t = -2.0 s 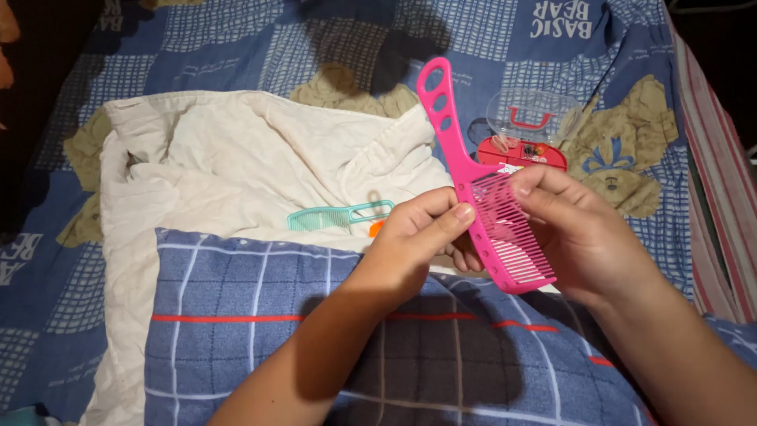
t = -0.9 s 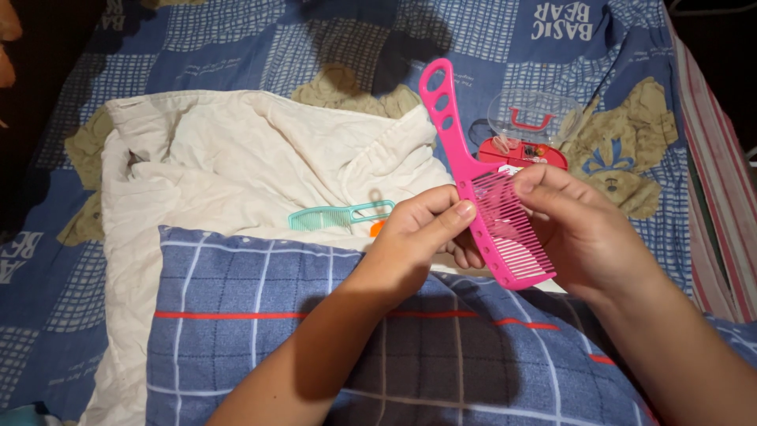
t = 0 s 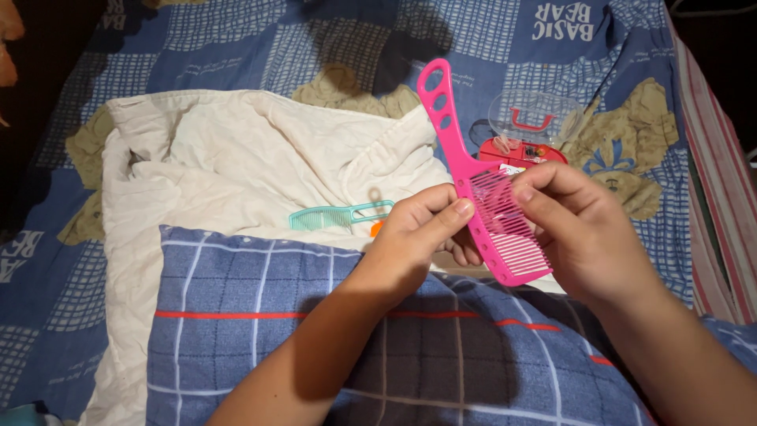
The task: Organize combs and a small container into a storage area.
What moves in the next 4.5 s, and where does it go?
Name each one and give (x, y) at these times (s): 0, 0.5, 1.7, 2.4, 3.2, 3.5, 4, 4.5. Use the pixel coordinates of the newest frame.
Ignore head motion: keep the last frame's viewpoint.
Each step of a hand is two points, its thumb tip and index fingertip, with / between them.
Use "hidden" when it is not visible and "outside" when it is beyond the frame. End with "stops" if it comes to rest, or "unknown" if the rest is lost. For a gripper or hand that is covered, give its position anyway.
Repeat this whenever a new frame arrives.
right hand: (529, 192)/(518, 192) (533, 186)/(519, 192) (528, 193)/(512, 192) (531, 199)/(516, 198) (532, 195)/(521, 197) (530, 202)/(520, 199) (529, 204)/(511, 203) (528, 208)/(512, 205)

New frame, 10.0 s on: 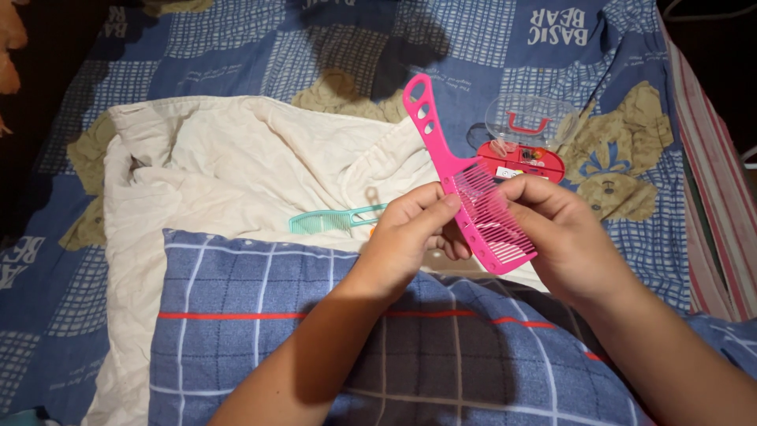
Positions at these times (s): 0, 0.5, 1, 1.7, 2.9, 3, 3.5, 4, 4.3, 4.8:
right hand: (507, 204)/(493, 205) (516, 200)/(503, 198) (518, 195)/(501, 199) (515, 197)/(495, 197) (515, 195)/(501, 195) (516, 195)/(501, 196) (512, 192)/(498, 193) (508, 189)/(490, 191) (508, 186)/(492, 189) (501, 185)/(485, 185)

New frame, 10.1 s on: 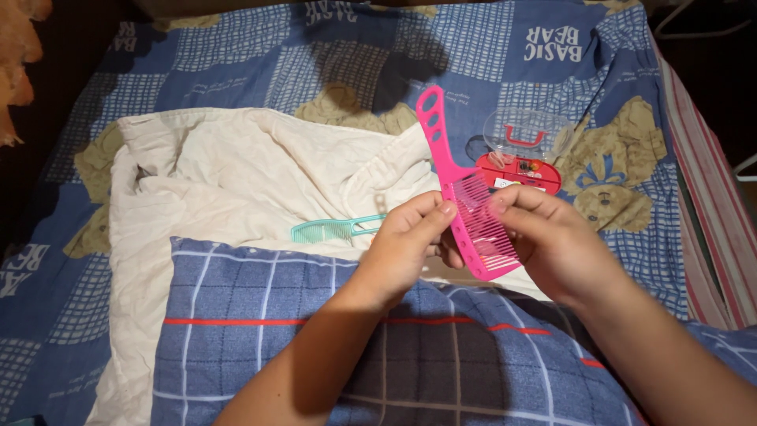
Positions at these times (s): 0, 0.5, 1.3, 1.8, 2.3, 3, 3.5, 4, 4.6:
pink comb: (458, 192) (458, 190) (449, 183) (449, 182) (449, 182) (448, 180) stops
left hand: (448, 205)/(465, 218) (447, 203)/(462, 218) (439, 194)/(458, 209) (440, 196)/(459, 210) (439, 194)/(458, 209) (437, 193)/(456, 206) stops

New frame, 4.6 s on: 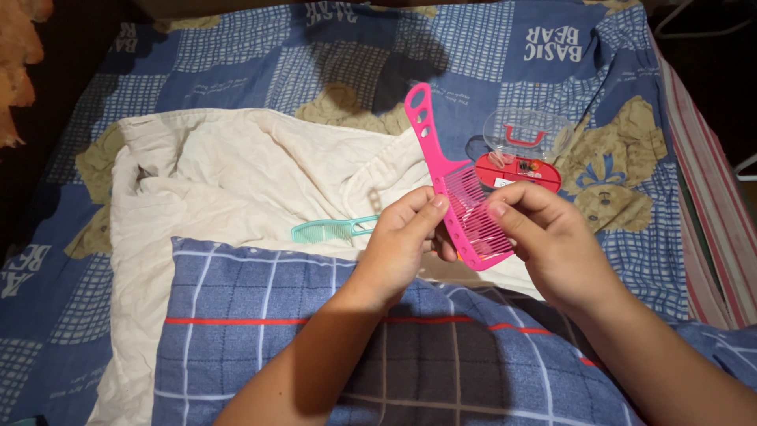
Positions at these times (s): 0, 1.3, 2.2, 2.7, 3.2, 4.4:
pink comb: (451, 186) (452, 186) (459, 164) (449, 177) (475, 189) (477, 189)
left hand: (442, 198)/(459, 213) (441, 198)/(460, 211) (460, 204)/(469, 208) (468, 214)/(482, 216) (475, 220)/(505, 223) (472, 213)/(499, 224)
right hand: (501, 206)/(485, 207) (503, 202)/(490, 208) (544, 211)/(530, 212) (605, 225)/(594, 226) (610, 237)/(580, 236) (579, 243)/(557, 245)

